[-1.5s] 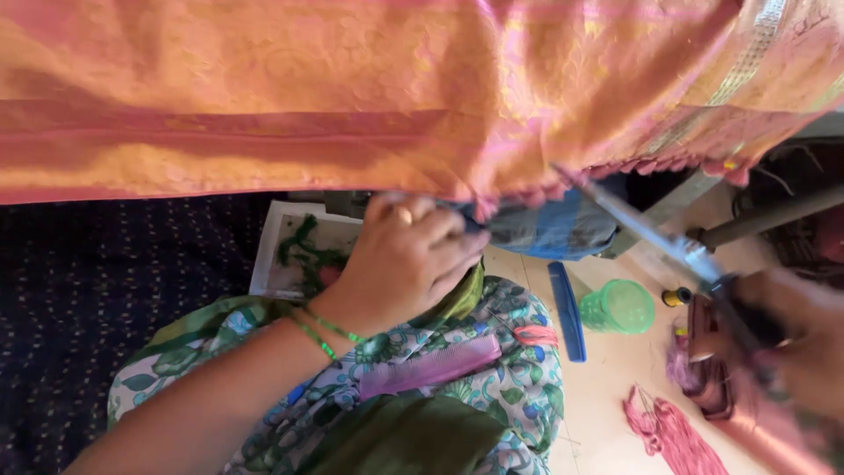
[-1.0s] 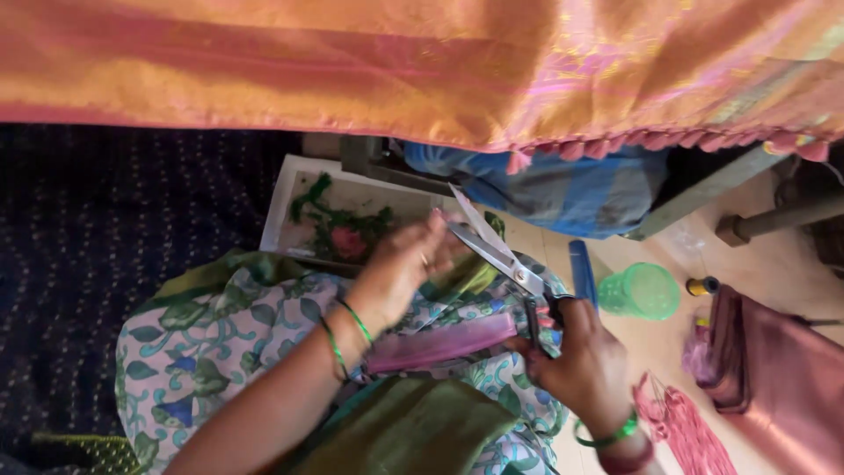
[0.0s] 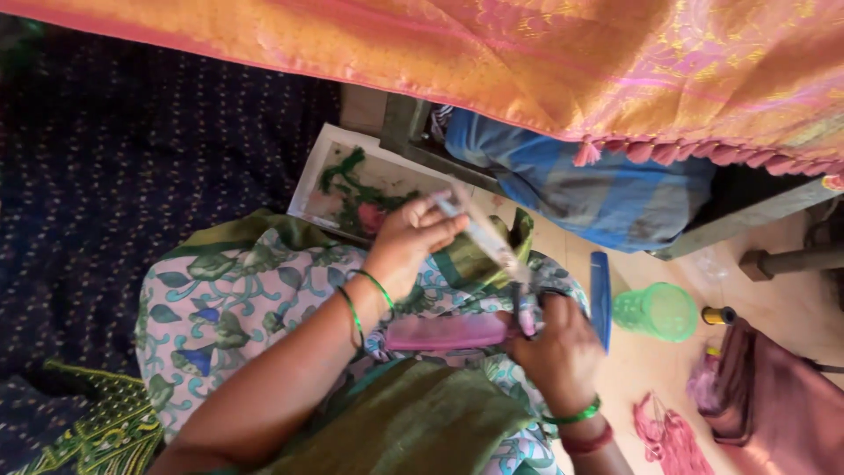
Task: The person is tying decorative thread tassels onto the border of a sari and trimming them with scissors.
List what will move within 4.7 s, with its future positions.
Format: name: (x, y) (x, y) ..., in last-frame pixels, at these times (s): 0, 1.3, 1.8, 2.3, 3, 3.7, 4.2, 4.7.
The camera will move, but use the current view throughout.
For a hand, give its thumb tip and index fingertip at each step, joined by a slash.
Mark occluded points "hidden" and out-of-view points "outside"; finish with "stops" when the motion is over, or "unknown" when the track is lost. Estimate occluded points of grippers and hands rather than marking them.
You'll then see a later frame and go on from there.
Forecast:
black-handled metal scissors: (509, 265) (569, 304) (507, 355) (516, 352) (516, 352) (516, 352) (482, 357) (592, 401)
orange and pink silk sari: (462, 55) (462, 55) (462, 55) (544, 46) (524, 36) (509, 40) (517, 35) (498, 25)
left hand: (458, 223)/(456, 197) (372, 228)/(349, 188) (450, 224)/(459, 185) (595, 126)/(593, 101) (584, 147)/(580, 149) (574, 170)/(580, 148) (576, 151)/(586, 139) (576, 158)/(573, 168)
right hand: (502, 315)/(545, 297) (554, 362)/(592, 351) (544, 424)/(536, 379) (551, 297)/(547, 285) (614, 203)/(610, 181) (600, 188)/(591, 181) (524, 414)/(522, 380) (599, 446)/(584, 412)

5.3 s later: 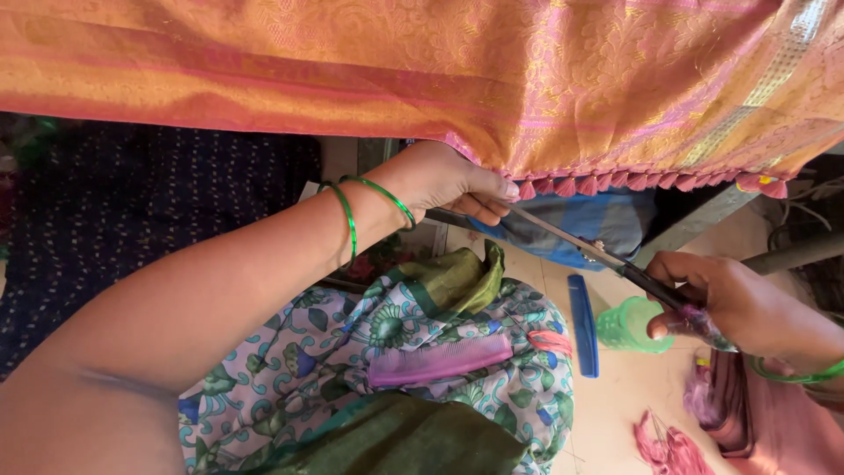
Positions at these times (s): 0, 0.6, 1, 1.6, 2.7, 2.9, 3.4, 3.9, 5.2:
black-handled metal scissors: (609, 260) (616, 258) (625, 250) (635, 269) (459, 373) stops
small bundle of pink thread: (550, 342) (550, 342) (550, 342) (550, 342) (550, 342) (539, 325) (512, 282) (496, 243) (483, 235)
orange and pink silk sari: (422, 73) (427, 71) (436, 71) (435, 80) (470, 129) (481, 118) (467, 89) (416, 91) (418, 89)
left hand: (513, 187)/(514, 189) (507, 184)/(513, 179) (511, 183)/(517, 178) (509, 179)/(513, 180) (520, 169)/(532, 159) (514, 181)/(526, 174) (484, 188)/(497, 184) (482, 202)/(483, 185) (482, 200)/(488, 183)
right hand: (655, 329)/(660, 300) (646, 325)/(661, 297) (648, 317)/(662, 279) (687, 339)/(685, 303) (528, 401)/(523, 389) (533, 329)/(524, 317) (519, 240)/(515, 235) (504, 217)/(493, 225) (501, 225)/(492, 221)

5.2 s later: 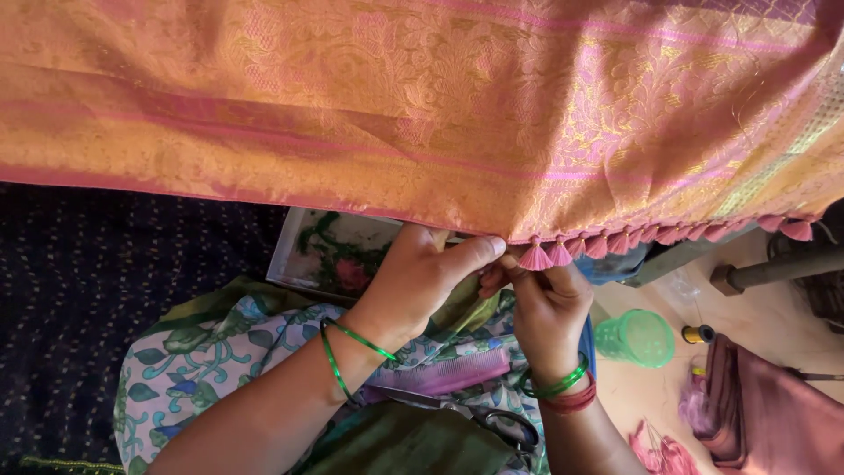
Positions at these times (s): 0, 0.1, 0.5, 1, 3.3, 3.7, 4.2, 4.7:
pink comb: (438, 377) (438, 377) (438, 377) (438, 377) (438, 377) (438, 377) (438, 377) (433, 397)
small bundle of pink thread: (494, 277) (492, 275) (526, 223) (498, 246) (590, 324) (482, 251) (485, 250) (477, 262)
orange and pink silk sari: (422, 113) (423, 114) (412, 76) (380, 62) (451, 134) (419, 104) (417, 120) (444, 181)
left hand: (495, 245)/(501, 226) (497, 243)/(503, 230) (484, 221)/(498, 250) (505, 212)/(521, 227) (502, 255)/(527, 236) (483, 232)/(497, 244) (464, 231)/(466, 210) (498, 208)/(504, 191)
right hand: (512, 260)/(502, 257) (510, 256)/(503, 256) (503, 241)/(512, 222) (550, 219)/(554, 219) outside (491, 319)/(469, 318) (505, 222)/(494, 220) (485, 381)/(469, 372)

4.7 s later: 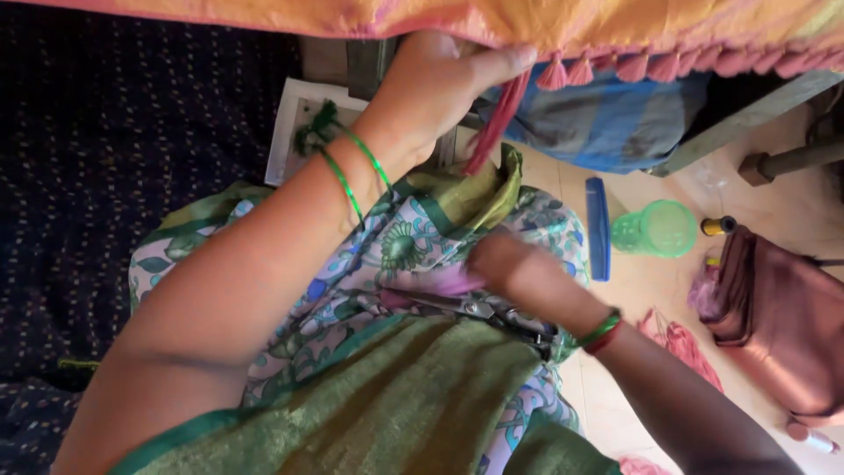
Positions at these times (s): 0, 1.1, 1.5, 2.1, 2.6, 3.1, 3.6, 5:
pink comb: (442, 284) (621, 98) (606, 109) (547, 226) (454, 285) stops
small bundle of pink thread: (498, 121) (457, 138) (491, 149) (486, 125) (513, 101) (510, 140) (494, 148) (486, 143)
orange and pink silk sari: (462, 20) outside outside outside outside outside outside outside
left hand: (528, 54)/(535, 35) (523, 53)/(521, 71) (522, 54)/(522, 80) (515, 55)/(520, 93) (508, 96)/(523, 110) (533, 88)/(549, 100) (522, 103)/(528, 123) (500, 79)/(508, 85)
right hand: (495, 269)/(480, 261) (608, 138)/(593, 121) (628, 126)/(615, 106) (551, 236)/(548, 224) (560, 57)/(534, 69) (530, 125)/(511, 124) outside (832, 112)/(794, 109)

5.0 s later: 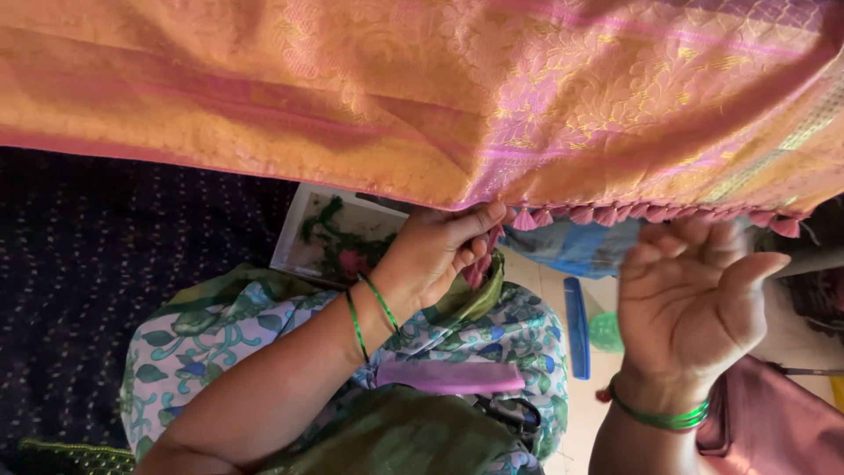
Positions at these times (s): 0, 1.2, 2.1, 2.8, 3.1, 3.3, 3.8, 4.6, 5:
small bundle of pink thread: (483, 257) (493, 243) (488, 237) hidden hidden hidden (471, 260) stops
orange and pink silk sari: (422, 103) (412, 117) (412, 119) (386, 87) (385, 81) (393, 80) (415, 94) (413, 86) (440, 91)
left hand: (493, 210)/(500, 212) (497, 217)/(508, 221) (495, 213)/(500, 216) (486, 216)/(499, 209) (481, 201)/(485, 185) (492, 215)/(493, 199) (487, 223)/(493, 218) (490, 223)/(487, 208) (492, 225)/(498, 219)
right hand: (746, 258)/(717, 254) (505, 286)/(509, 269) (493, 274)/(501, 261) (477, 204)/(460, 186) (483, 170)/(481, 159) (491, 178)/(498, 168) (536, 225)/(530, 213) (503, 196)/(493, 188) (538, 232)/(537, 221)

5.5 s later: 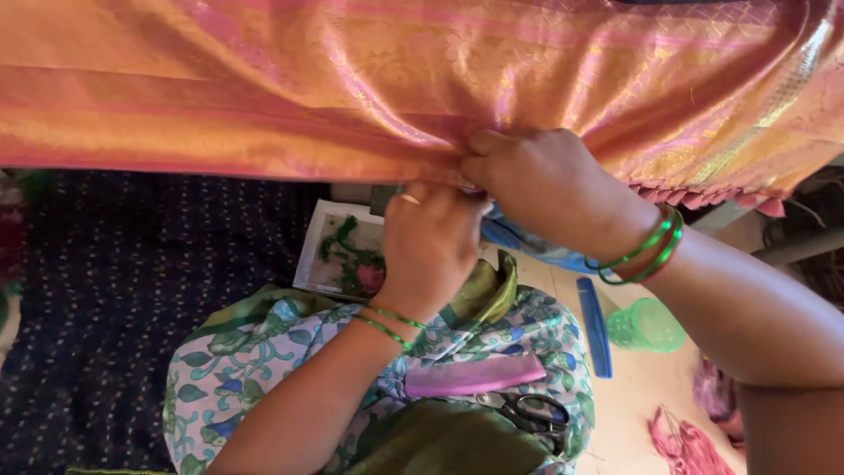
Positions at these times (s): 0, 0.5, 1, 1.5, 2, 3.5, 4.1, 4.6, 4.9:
small bundle of pink thread: (466, 246) (469, 242) (458, 236) (480, 226) (472, 225) (457, 238) (486, 231) (480, 240) (476, 245)
orange and pink silk sari: (422, 92) (428, 104) (422, 98) (425, 96) (430, 98) (431, 106) (440, 112) (445, 111) (436, 110)
left hand: (483, 215)/(487, 202) (478, 215)/(476, 214) (460, 190)/(458, 205) (465, 198)/(452, 197) (466, 209)/(472, 196) (449, 209)/(453, 198) (495, 228)/(488, 223) (483, 220)/(480, 217) (474, 211)/(470, 215)
right hand: (490, 189)/(473, 182) (496, 202)/(497, 202) (493, 201)/(495, 208) (489, 203)/(492, 208) (489, 205)/(493, 210) (487, 208)/(489, 207) (507, 209)/(512, 205) (507, 209)/(502, 198) (497, 225)/(481, 200)

